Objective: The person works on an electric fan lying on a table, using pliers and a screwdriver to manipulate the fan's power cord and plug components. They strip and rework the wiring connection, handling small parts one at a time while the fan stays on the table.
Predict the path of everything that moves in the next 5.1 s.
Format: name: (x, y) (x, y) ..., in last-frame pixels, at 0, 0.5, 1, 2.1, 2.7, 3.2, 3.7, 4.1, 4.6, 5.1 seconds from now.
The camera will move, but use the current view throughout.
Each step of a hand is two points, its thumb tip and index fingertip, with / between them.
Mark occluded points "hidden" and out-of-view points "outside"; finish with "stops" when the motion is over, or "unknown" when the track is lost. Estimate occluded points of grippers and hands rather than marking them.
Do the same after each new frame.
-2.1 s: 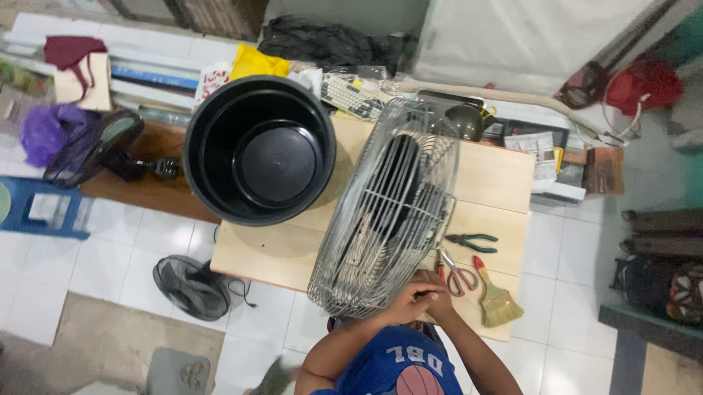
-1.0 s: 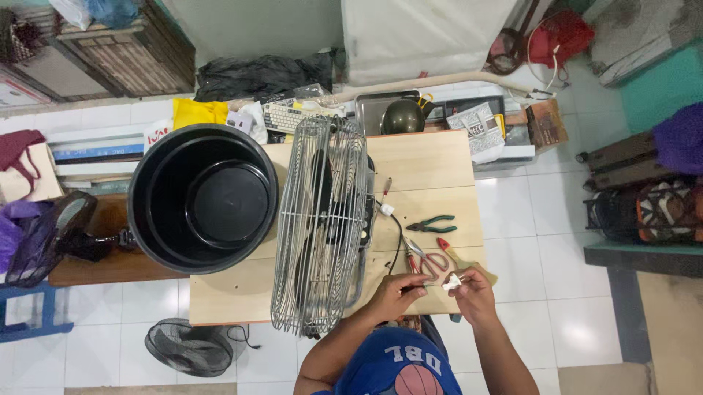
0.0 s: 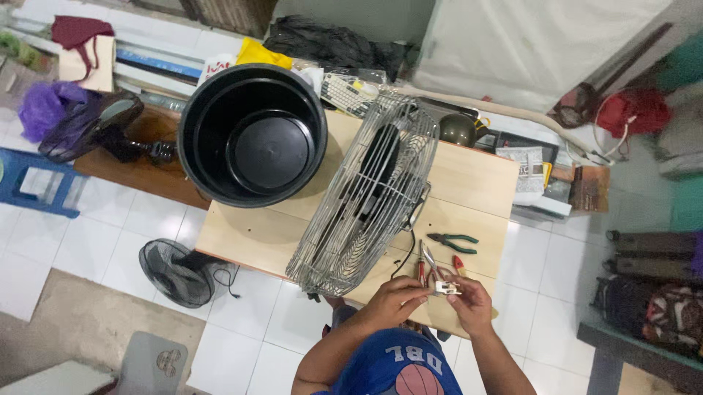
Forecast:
white plug body: (444, 287) (436, 286) (437, 289) (437, 292) (435, 289) (428, 283) (424, 280) (421, 272) (415, 268) (422, 258)
stars-and-stripes screwdriver: (422, 269) (422, 269) (422, 269) (422, 269) (422, 269) (422, 269) (422, 269) (432, 270) (446, 271) (457, 302)
black power cord: (410, 251) (392, 260) (389, 261) (387, 262) (399, 258) (407, 254) (414, 250) (417, 247) (416, 245) (418, 238)
left hand: (422, 300)/(431, 289) (417, 308)/(426, 293) (417, 314)/(429, 293) (417, 314)/(432, 291) (425, 299)/(431, 280) (418, 289)/(426, 268) (417, 276)/(419, 277) (412, 271)/(414, 274) (405, 272)/(410, 270) (413, 263)/(416, 258)
right hand: (445, 291)/(453, 275) (435, 292)/(440, 280) (435, 293)/(444, 281) (433, 297)/(441, 285) (432, 293)/(441, 282) (428, 288)/(433, 279) (428, 285)/(429, 271) (409, 274)/(424, 259) (444, 273)/(443, 261) (464, 312)/(466, 298)

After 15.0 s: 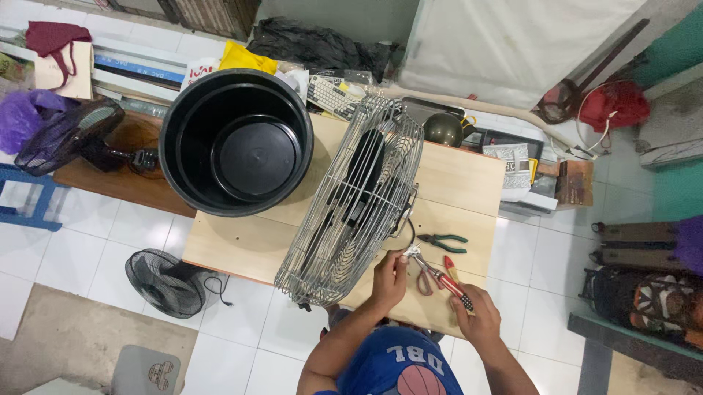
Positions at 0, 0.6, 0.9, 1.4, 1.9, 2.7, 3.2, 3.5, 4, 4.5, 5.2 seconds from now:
white plug body: (411, 251) (410, 256) (411, 256) (417, 258) (405, 260) (412, 263) (416, 264) (412, 261) (414, 265) (403, 255) (431, 276)
left hand: (405, 256)/(407, 250) (406, 249)/(415, 243) (407, 247)/(418, 242) (412, 251)/(424, 246) (400, 246)/(416, 244) (406, 250)/(423, 250) (409, 255)/(423, 253) (407, 253)/(420, 249) (409, 260)/(420, 255) (399, 247)/(409, 243) (432, 275)/(437, 265)
right hand: (452, 296)/(463, 284) (446, 301)/(455, 289) (442, 303)/(447, 294) (453, 299)/(463, 290) (453, 310)/(461, 300) (449, 311)/(455, 300) (459, 301)/(458, 294) (452, 299)/(453, 285) (450, 304)/(453, 292) (447, 289)/(435, 276) (417, 293)/(418, 271)

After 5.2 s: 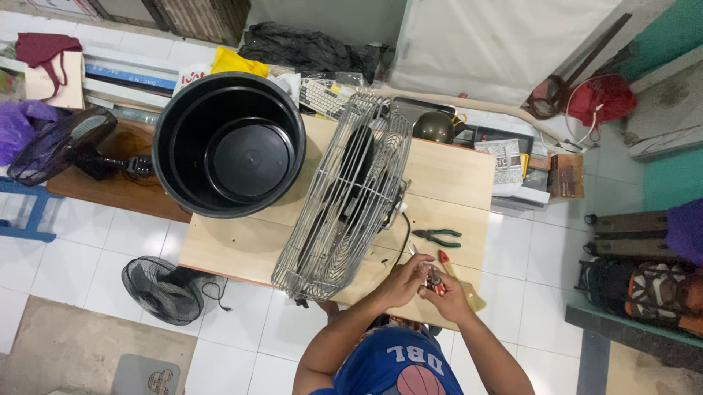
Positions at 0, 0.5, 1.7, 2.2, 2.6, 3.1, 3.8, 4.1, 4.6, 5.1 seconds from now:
stars-and-stripes screwdriver: (436, 285) (447, 274) (433, 285) (433, 287) (436, 285) (443, 282) (433, 285) (447, 273) (436, 292) (449, 272)
left hand: (426, 269)/(432, 259) (426, 284)/(423, 272) (419, 271)/(419, 263) (420, 274)/(421, 270) (419, 277)/(420, 273) (417, 277)/(421, 273) (419, 273)/(417, 269) (422, 278)/(422, 272) stops
right hand: (412, 287)/(413, 266) (423, 275)/(423, 257) (432, 277)/(425, 262) (431, 278)/(428, 268) (428, 280)/(426, 269) (435, 275)/(428, 267) (433, 281)/(424, 268) (432, 271)/(428, 271) (434, 279)/(431, 270) (427, 274)/(427, 254)

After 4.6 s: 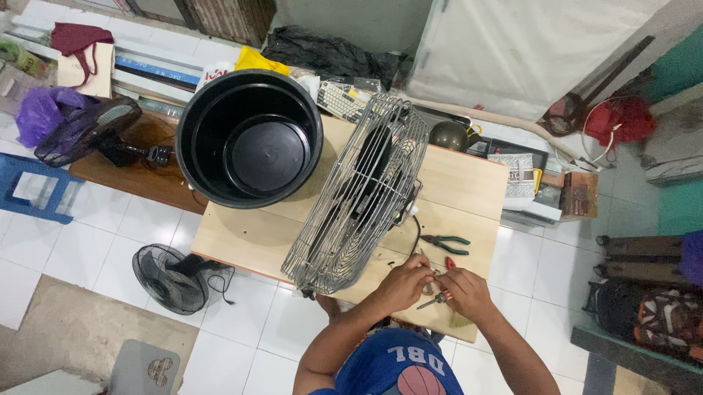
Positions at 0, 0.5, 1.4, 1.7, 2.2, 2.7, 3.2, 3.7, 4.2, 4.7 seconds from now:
white plug body: (435, 273) (437, 272) (439, 276) (438, 276) (438, 281) (437, 284) (439, 287) (438, 291) stops
stars-and-stripes screwdriver: (442, 297) (456, 278) (456, 287) (457, 288) (454, 290) (452, 292) (455, 293) (450, 296) stops
black power cord: (418, 235) (419, 235) (408, 243) (404, 246) (404, 249) (397, 254) (394, 257) (384, 262) (389, 263) (415, 257)
left hand: (428, 280)/(430, 275) (426, 279)/(431, 275) (433, 288)/(433, 276) (427, 292)/(435, 276) (422, 294)/(434, 278) (421, 298)/(431, 285) (417, 296)/(429, 282) (420, 297)/(430, 287) (422, 312)/(429, 299) (427, 305)/(427, 297)
right hand: (441, 284)/(438, 275) (434, 279)/(435, 260) (437, 285)/(443, 269) (437, 290)/(441, 271) (437, 292)/(441, 277) (437, 296)/(439, 278) (436, 298)/(440, 280) (433, 301)/(436, 285) stops

